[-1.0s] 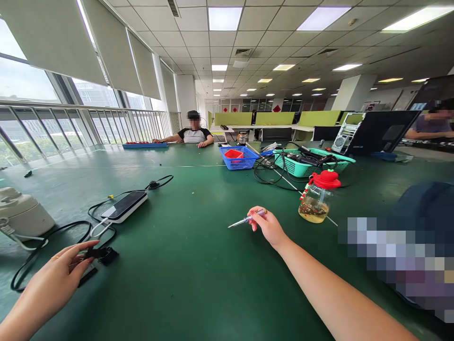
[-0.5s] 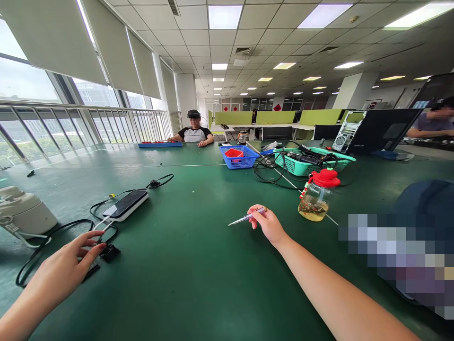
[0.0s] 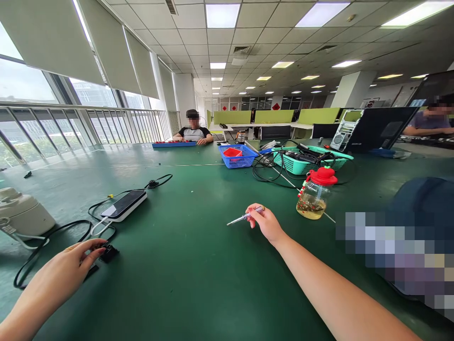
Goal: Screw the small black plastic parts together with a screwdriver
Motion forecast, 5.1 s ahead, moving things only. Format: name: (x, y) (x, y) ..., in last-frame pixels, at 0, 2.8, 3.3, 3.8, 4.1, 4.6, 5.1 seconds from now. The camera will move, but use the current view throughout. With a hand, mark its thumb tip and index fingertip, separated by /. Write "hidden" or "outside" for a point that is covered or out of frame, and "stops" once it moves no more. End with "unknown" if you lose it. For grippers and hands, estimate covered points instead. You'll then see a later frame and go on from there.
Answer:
black plastic housing block: (110, 255) (110, 255) (110, 255) (110, 255) (109, 259) (112, 258) (121, 253)
flat black plastic frame: (92, 273) hidden hidden (106, 253) (107, 258) (112, 259) (121, 254)

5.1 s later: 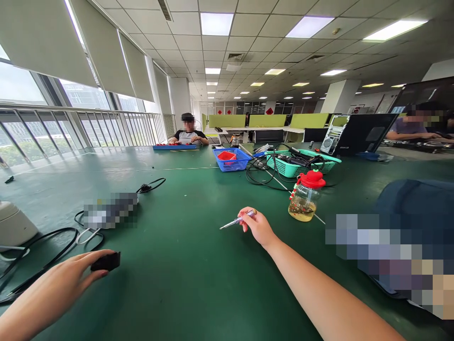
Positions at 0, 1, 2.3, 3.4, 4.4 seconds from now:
silver screwdriver: (238, 221) (231, 235) (229, 241) (237, 223) (239, 223)
black plastic housing block: (106, 262) (217, 229) (217, 228) (219, 228) (219, 231)
left hand: (115, 263)/(123, 250) (221, 235)/(223, 222) (218, 233)/(221, 222) (219, 234)/(223, 219) (221, 237)/(225, 226)
right hand: (240, 213)/(239, 217) (232, 235)/(229, 240) (225, 240)/(225, 243) (235, 220)/(235, 226) (237, 217)/(239, 226)

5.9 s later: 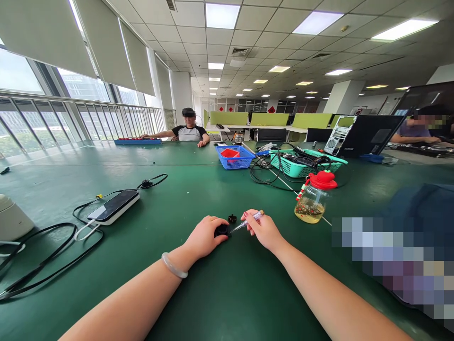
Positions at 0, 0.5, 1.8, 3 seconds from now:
silver screwdriver: (246, 223) (246, 224) (251, 215) (261, 215)
left hand: (225, 237)/(229, 226) (226, 236)/(229, 225) (214, 225)/(216, 225) (232, 242)/(233, 239)
right hand: (245, 212)/(243, 222) (244, 214)/(243, 224) (250, 208)/(247, 216) (264, 201)/(260, 213)

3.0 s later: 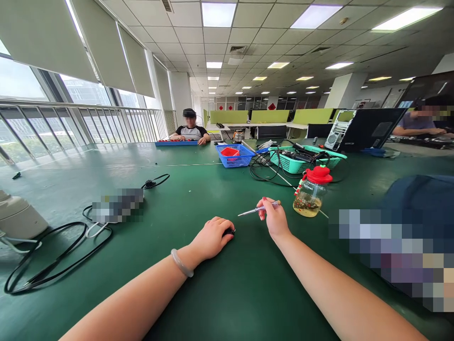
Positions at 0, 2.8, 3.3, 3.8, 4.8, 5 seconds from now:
black plastic housing block: (228, 231) hidden (107, 270) stops
flat black plastic frame: hidden hidden hidden (100, 264) (102, 273) (103, 272)

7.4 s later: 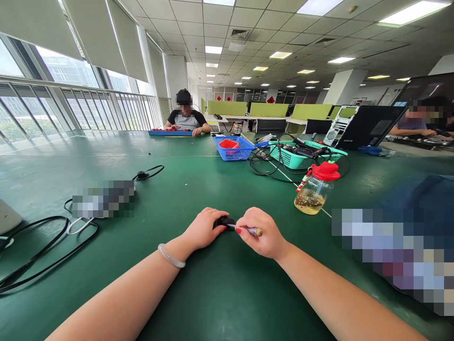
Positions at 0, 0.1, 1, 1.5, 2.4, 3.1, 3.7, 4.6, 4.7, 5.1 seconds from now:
silver screwdriver: (244, 229) (243, 232) (238, 242) (232, 250) (240, 237) (241, 229) (250, 216) (252, 216) (249, 218) (244, 215)
small black plastic insert: hidden hidden hidden hidden (226, 218) (227, 215) (234, 203) stops
right hand: (237, 227)/(238, 234) (236, 231)/(235, 237) (232, 246)/(232, 243) (227, 253)/(233, 252) (234, 235)/(236, 241) (238, 227)/(235, 232) (246, 212)/(245, 215) (247, 211)/(248, 220) (244, 214)/(245, 222) (241, 215)/(241, 213)

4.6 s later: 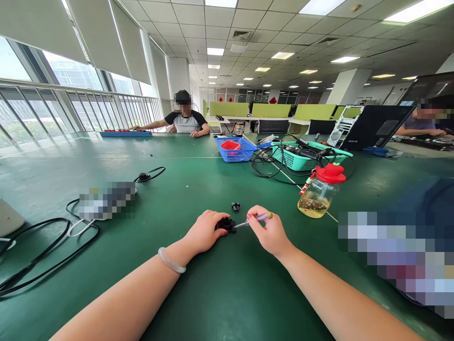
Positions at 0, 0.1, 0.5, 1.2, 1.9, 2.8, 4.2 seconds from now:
silver screwdriver: (253, 221) (251, 223) (246, 220) (235, 227) (237, 229) (243, 222) (253, 204)
left hand: (226, 232)/(230, 218) (226, 233)/(230, 218) (226, 232)/(230, 218) (230, 232)/(230, 220) (230, 233)/(231, 220) (228, 233)/(229, 219) (213, 218)/(221, 211)
right hand: (249, 215)/(250, 225) (246, 219)/(247, 227) (243, 220)/(243, 217) (241, 229)/(228, 223) (236, 230)/(232, 228) (246, 218)/(245, 219) (253, 204)/(252, 203)

